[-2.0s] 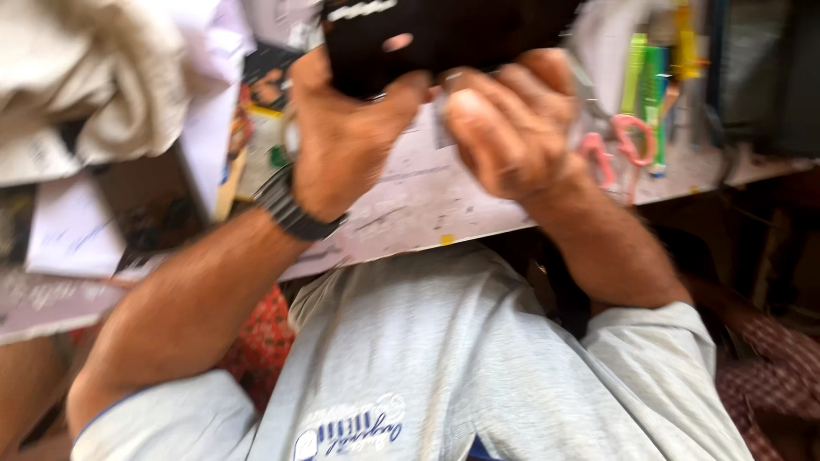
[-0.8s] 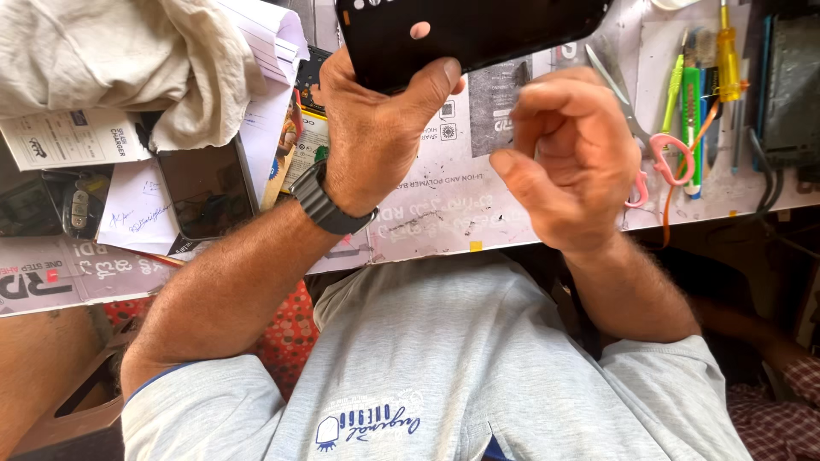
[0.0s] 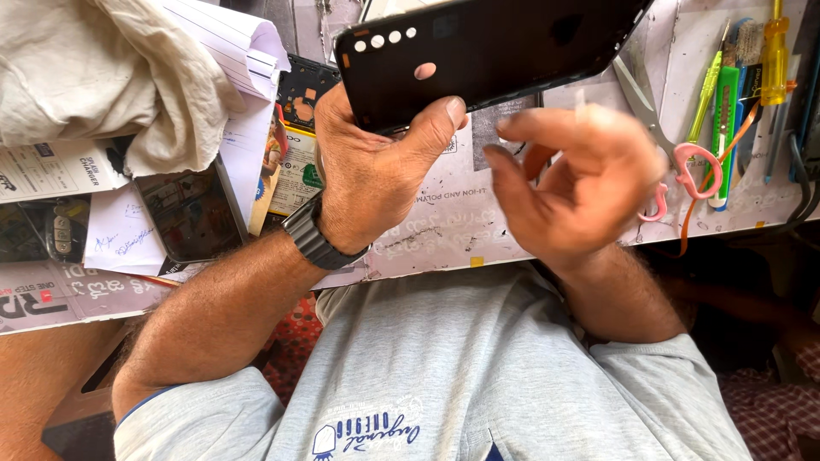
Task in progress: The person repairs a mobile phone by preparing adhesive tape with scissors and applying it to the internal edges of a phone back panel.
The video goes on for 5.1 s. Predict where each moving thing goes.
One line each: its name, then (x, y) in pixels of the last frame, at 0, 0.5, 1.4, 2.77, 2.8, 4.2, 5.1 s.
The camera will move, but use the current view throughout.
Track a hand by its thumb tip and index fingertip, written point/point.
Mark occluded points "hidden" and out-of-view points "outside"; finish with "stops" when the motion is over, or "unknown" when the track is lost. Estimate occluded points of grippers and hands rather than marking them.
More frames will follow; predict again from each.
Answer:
black phone back panel: (491, 54) (501, 61) (496, 45) (495, 44) (495, 44) (498, 47) (512, 56)
small silver side button: (580, 102) (516, 96) (524, 94) (486, 78) (486, 78) hidden hidden
left hand: (451, 112)/(438, 84) (458, 113)/(452, 92) (462, 99)/(453, 74) (462, 92)/(452, 69) (462, 92)/(452, 69) (463, 82)/(445, 66) (468, 87)/(421, 51)
right hand: (492, 146)/(575, 96) (493, 111)/(529, 103) (509, 152)/(546, 94) (548, 198)/(493, 97) (548, 199)/(494, 96) (511, 228)/(479, 96) (473, 187)/(517, 112)

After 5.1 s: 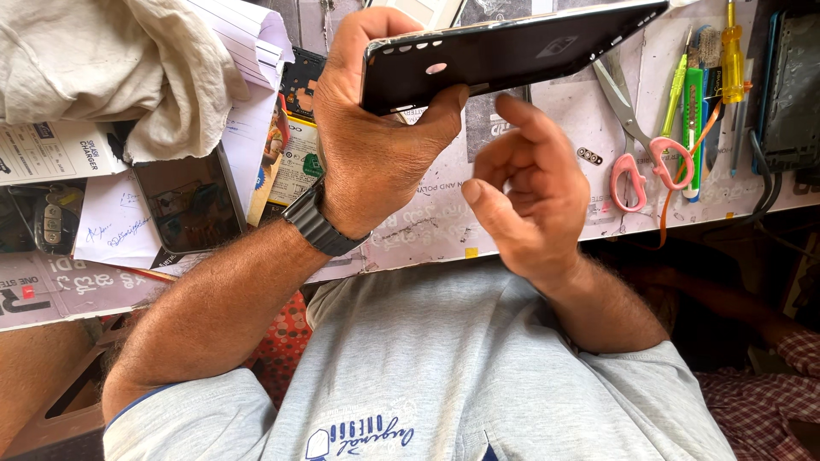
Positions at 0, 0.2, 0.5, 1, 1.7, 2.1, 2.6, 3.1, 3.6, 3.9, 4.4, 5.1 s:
black phone back panel: (506, 56) (509, 57) (509, 57) (501, 41) (525, 48) (508, 53) (489, 57) (482, 62) (476, 35) (474, 37) (485, 38) (486, 43)
metal tweezers: (528, 97) (528, 97) (528, 97) (528, 97) (528, 97) (528, 97) (528, 97) (528, 97) (600, 135) (602, 174) (545, 151) (539, 155)
left hand: (464, 86)/(421, 52) (464, 87)/(412, 44) (461, 90)/(410, 36) (463, 83)/(421, 29) (458, 78)/(439, 42) (456, 82)/(440, 41) (435, 75)/(415, 34) (434, 76)/(421, 53) (432, 61)/(409, 28) (431, 60)/(411, 31) (435, 61)/(420, 29) (435, 65)/(420, 29)
right hand: (470, 184)/(511, 111) (476, 164)/(524, 109) (463, 148)/(482, 91) (523, 120)/(569, 110) (597, 78)/(637, 43) (576, 91)/(617, 77) (552, 96)/(595, 79) (567, 132)/(622, 68) (622, 123)/(606, 107) (589, 149)/(605, 147) (514, 124)/(538, 125) (509, 126)/(529, 127)

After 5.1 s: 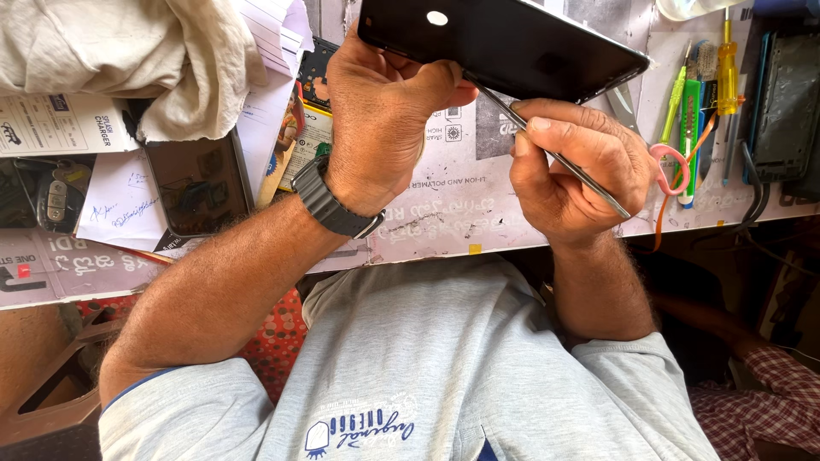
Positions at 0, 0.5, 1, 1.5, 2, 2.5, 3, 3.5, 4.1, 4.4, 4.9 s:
black phone back panel: (502, 45) (497, 49) (498, 49) (497, 48) (500, 57) (516, 59) (509, 66) (499, 67) (481, 65) (496, 68) (493, 66)
metal tweezers: (553, 151) (541, 157) (539, 153) (547, 152) (760, 200) (633, 95) (628, 106) (603, 110) (582, 117) (604, 115) (595, 115)
left hand: (452, 64)/(440, 28) (450, 67)/(440, 30) (448, 67)/(437, 27) (447, 67)/(434, 24) (449, 63)/(440, 27) (447, 64)/(441, 41) (460, 72)/(459, 28) (462, 80)/(451, 24) (453, 87)/(444, 16) (440, 73)/(452, 19) (450, 80)/(450, 10)
right hand: (521, 125)/(542, 126) (516, 128)/(530, 133) (517, 130)/(533, 134) (524, 131)/(548, 135) (692, 145)/(693, 129) (562, 83)/(582, 78) (551, 92)/(575, 91) (539, 93)/(561, 95) (519, 97)/(546, 102) (538, 94)/(560, 100) (532, 95)/(557, 103)

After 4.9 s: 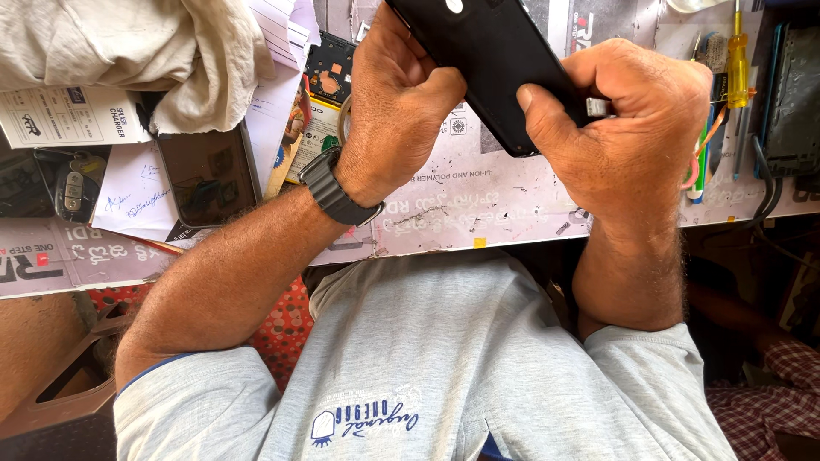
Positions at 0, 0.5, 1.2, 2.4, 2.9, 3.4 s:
black phone back panel: (496, 61) (520, 61) (546, 87) (590, 173) (588, 170) (593, 167)
metal tweezers: (597, 108) (656, 88) (700, 105) (637, 198) (631, 196) (674, 196)
left hand: (454, 76)/(454, 7) (432, 44)/(429, 42) (441, 43)/(447, 42) (541, 98)/(554, 71) (540, 96)/(549, 73) (544, 103)/(559, 64)
right hand: (535, 89)/(559, 97) (565, 78)/(590, 89) (591, 110)/(616, 58) (621, 198)/(588, 172) (620, 199)/(578, 176) (627, 197)/(607, 170)

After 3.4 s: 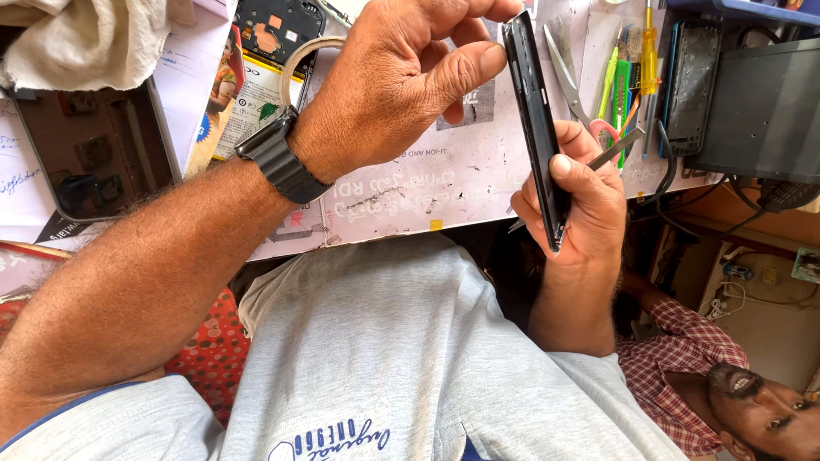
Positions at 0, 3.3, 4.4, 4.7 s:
black phone back panel: (538, 128) hidden (475, 76) (475, 76)
metal tweezers: (605, 156) (393, 60) (525, 226) (500, 240)
roll of adhesive tape: (315, 72) (368, 133) (457, 170) (450, 169)
left hand: (498, 54)/(508, 19) (332, 68)/(308, 107) (391, 135)/(388, 102) (384, 135)/(379, 110)
right hand: (565, 160)/(545, 136) (389, 68)/(405, 63) (456, 163)/(491, 130) (444, 162)/(482, 141)

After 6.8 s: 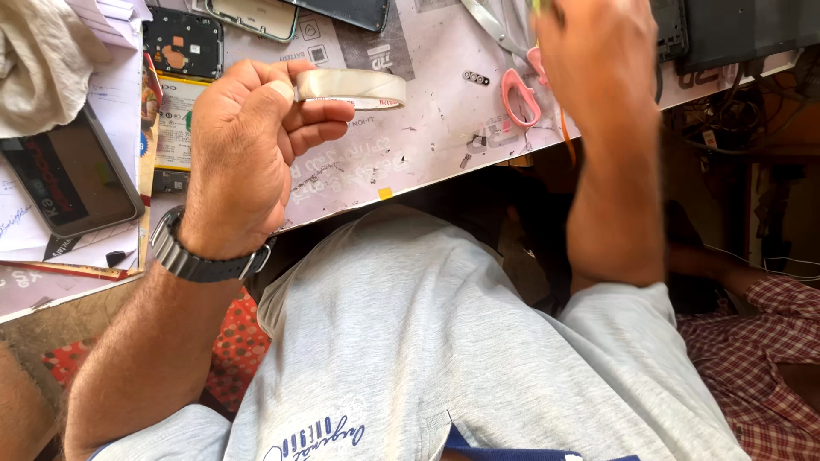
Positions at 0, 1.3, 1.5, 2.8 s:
roll of adhesive tape: (351, 88) (343, 47) (352, 60) (263, 98)
pink-handled scissors: (516, 61) (387, 193) (383, 186) (530, 54)
left hand: (277, 81)/(305, 78) (280, 68)/(297, 75) (300, 85)/(314, 68) (202, 126)/(222, 113)
right hand: (540, 21)/(554, 12) (413, 230)/(382, 204) (399, 223)/(373, 191) (536, 77)/(550, 63)

